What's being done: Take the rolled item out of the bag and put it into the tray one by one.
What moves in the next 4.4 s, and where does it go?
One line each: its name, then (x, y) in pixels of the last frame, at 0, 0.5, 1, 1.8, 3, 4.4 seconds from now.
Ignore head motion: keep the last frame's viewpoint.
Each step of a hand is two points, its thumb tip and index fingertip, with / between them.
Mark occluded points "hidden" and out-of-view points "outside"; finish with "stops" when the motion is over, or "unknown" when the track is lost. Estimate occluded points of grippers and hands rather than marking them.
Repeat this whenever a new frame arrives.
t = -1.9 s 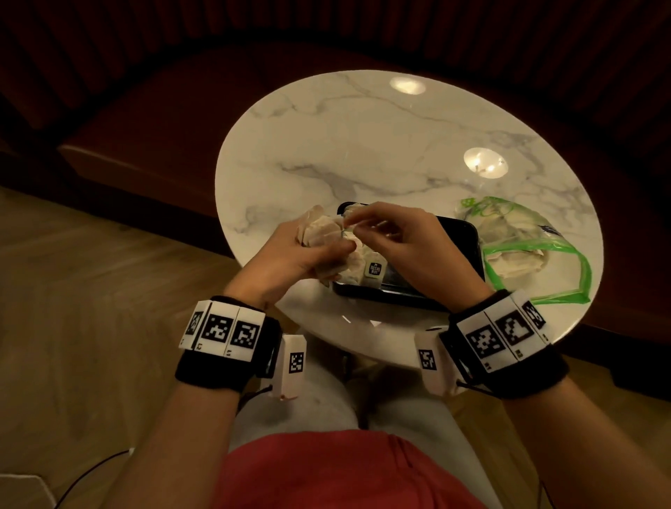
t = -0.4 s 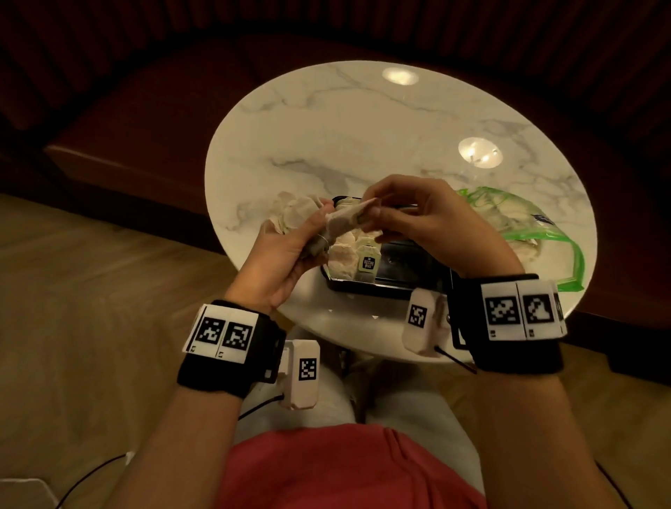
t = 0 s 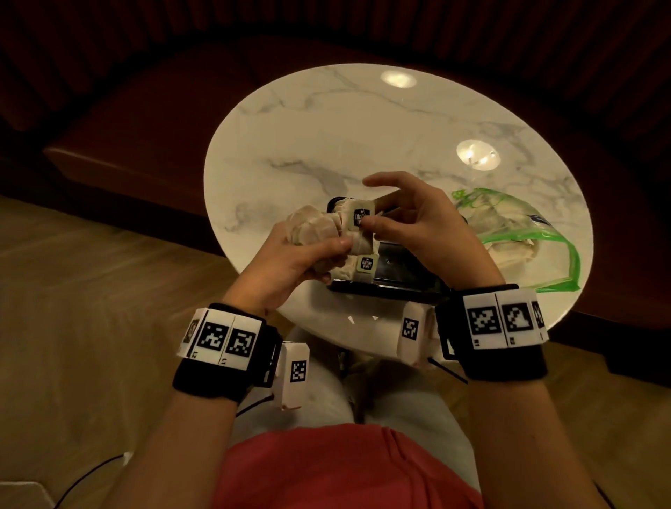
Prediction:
bunch of tea bags: (310, 228) (301, 219) (309, 219) (286, 221) (307, 231) (304, 218)
rolled tea bag with green tag: (356, 222) (349, 205) (352, 203) (372, 230) (368, 267) (368, 267)
left hand: (350, 237)/(340, 227) (335, 222)/(331, 208) (348, 227)/(338, 213) (310, 224)/(308, 212) (339, 251)/(337, 229) (335, 218)/(337, 210)
right hand: (363, 221)/(363, 184) (358, 235)/(367, 211) (364, 229)/(374, 210) (382, 223)/(377, 220) (333, 235)/(330, 231) (351, 204)/(338, 211)

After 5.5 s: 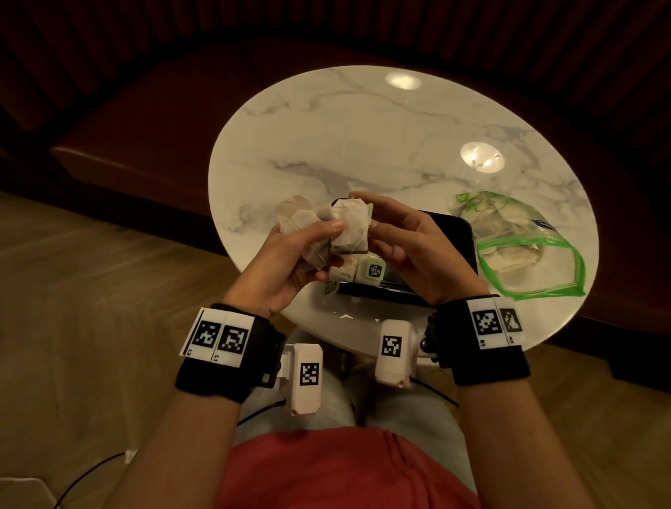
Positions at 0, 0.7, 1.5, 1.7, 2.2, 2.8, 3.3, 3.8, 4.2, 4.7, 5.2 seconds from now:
bunch of tea bags: (301, 221) (307, 224) (310, 220) (308, 217) (303, 216) (289, 204) (298, 202) (272, 195) (265, 197) (263, 194) (271, 189)
rolled tea bag with green tag: (351, 226) (355, 226) (354, 225) (354, 229) (348, 238) (332, 221) (337, 221) (319, 205) (314, 205) (309, 203) (319, 203)
left hand: (342, 223)/(347, 220) (352, 233)/(355, 225) (354, 224)/(351, 224) (350, 215)/(354, 210) (347, 217)/(349, 211) (329, 200)/(330, 197) (334, 198)/(335, 198) (308, 181)/(302, 176) (302, 180)/(296, 178) (301, 178)/(289, 172) (308, 176)/(302, 174)
right hand: (365, 224)/(352, 198) (386, 205)/(379, 199) (380, 203)/(375, 201) (381, 202)/(376, 200) (384, 200)/(378, 196) (363, 208)/(355, 202) (358, 211)/(350, 201) (356, 224)/(353, 213) (363, 217)/(361, 203) (353, 221)/(346, 229) (361, 225)/(342, 222)

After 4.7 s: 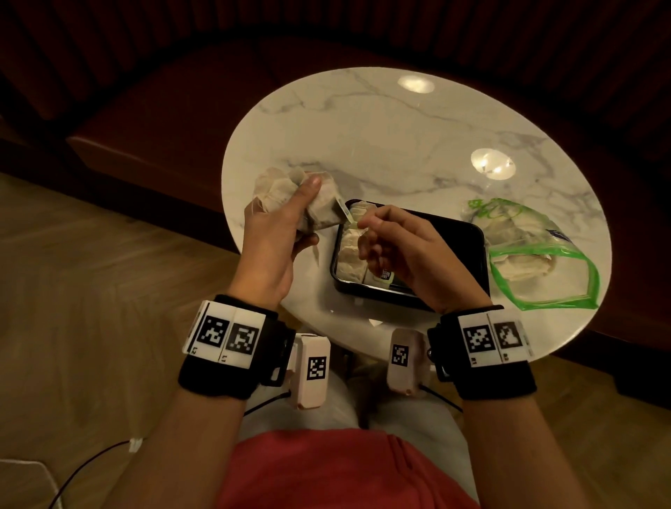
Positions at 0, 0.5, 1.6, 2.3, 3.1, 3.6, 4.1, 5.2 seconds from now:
bunch of tea bags: (280, 192) (287, 188) (297, 188) (302, 190) (316, 200) (310, 196) stops
rolled tea bag with green tag: (325, 203) (334, 203) (345, 199) (346, 200) (351, 193) (343, 189) (348, 189) (365, 204)
left hand: (318, 177)/(307, 171) (325, 175)/(319, 173) (331, 175)/(330, 166) (332, 176)/(331, 168) (356, 199)/(347, 186) (346, 192)/(336, 179) (354, 194)/(344, 183) (349, 184)/(348, 191)
right hand: (367, 223)/(361, 230) (375, 227)/(356, 223) (366, 222)/(359, 214) (370, 222)/(358, 217) (377, 208)/(363, 197) (372, 205)/(357, 195) (368, 209)/(361, 202) (382, 215)/(381, 205)

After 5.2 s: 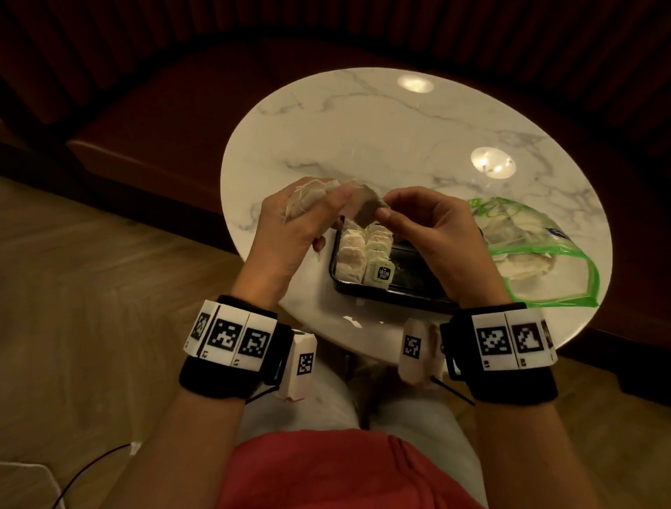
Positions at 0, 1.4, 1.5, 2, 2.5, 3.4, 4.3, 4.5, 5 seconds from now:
bunch of tea bags: (308, 198) (310, 212) (310, 212) (307, 205) (309, 194) stops
rolled tea bag with green tag: (362, 205) (369, 225) (369, 225) (375, 226) (361, 219) (372, 226) (372, 224) (374, 222) (373, 208)
left hand: (345, 185)/(345, 192) (354, 218)/(357, 200) (354, 219)/(357, 202) (352, 209)/(353, 194) (355, 192)/(354, 179) (356, 191)/(353, 180) (355, 190)/(350, 179) (352, 191)/(347, 179) (345, 184)/(342, 173)
right hand: (380, 216)/(379, 205) (397, 220)/(387, 220) (396, 219)/(387, 219) (396, 215)/(393, 222) (383, 218)/(374, 210) (379, 220)/(370, 220) (376, 223)/(371, 217) (380, 217)/(377, 215) (388, 207)/(387, 208)

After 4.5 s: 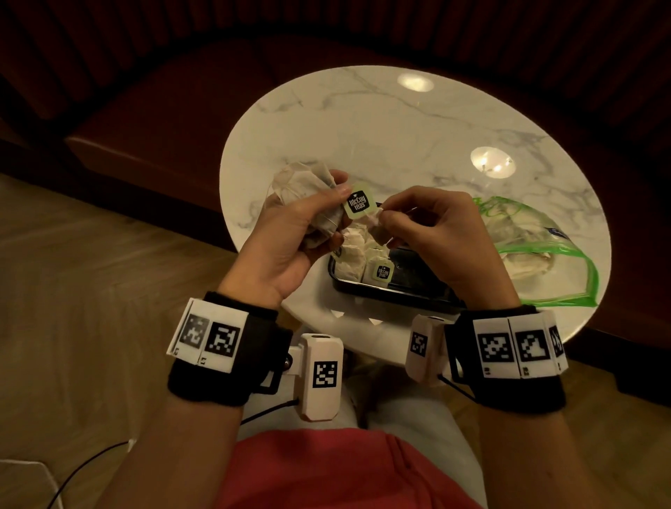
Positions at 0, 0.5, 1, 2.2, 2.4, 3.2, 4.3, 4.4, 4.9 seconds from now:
bunch of tea bags: (305, 192) (304, 190) (305, 186) (314, 184) (316, 184) (325, 187) (326, 218) (317, 220) (303, 228)
rolled tea bag with green tag: (373, 220) (373, 207) (368, 213) (368, 231) (367, 233) (374, 212) (390, 221) (394, 230) (381, 269)
left hand: (352, 189)/(347, 177) (345, 182)/(342, 171) (348, 179)/(343, 170) (356, 184)/(351, 174) (359, 185)/(353, 180) (362, 193)/(360, 183) (362, 221)/(358, 221) (346, 218)/(342, 223) (327, 232)/(319, 231)
right hand: (380, 216)/(376, 214) (388, 206)/(387, 207) (385, 201)/(380, 208) (373, 218)/(362, 222) (371, 217)/(360, 210) (389, 201)/(371, 185) (409, 202)/(404, 201) (409, 217)/(405, 213) (379, 265)/(375, 259)

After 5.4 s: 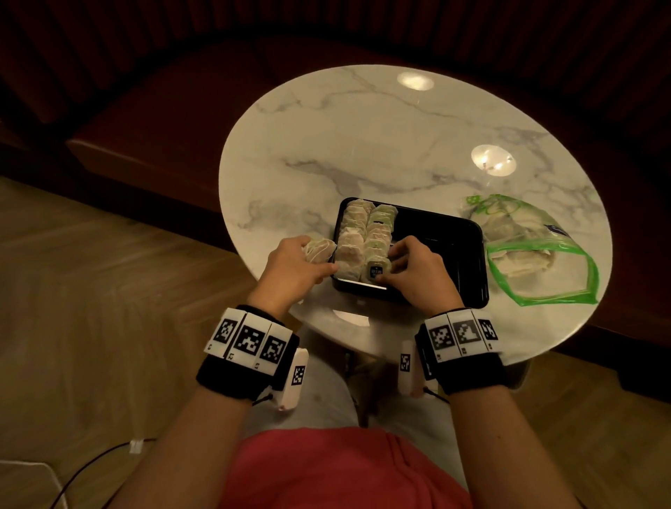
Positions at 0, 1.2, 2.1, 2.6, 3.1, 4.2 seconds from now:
bunch of tea bags: (319, 250) (319, 250) (310, 212) (312, 223) (313, 223) (302, 181)
left hand: (339, 265)/(330, 254) (340, 267)/(330, 254) (327, 190)/(347, 191) (333, 201)/(351, 204) (347, 204)/(357, 210) (349, 177)/(334, 166)
right hand: (375, 277)/(390, 254) (371, 265)/(374, 243) (342, 262)/(331, 207) (357, 236)/(352, 228) (342, 229)/(341, 230) (346, 211)/(355, 202)

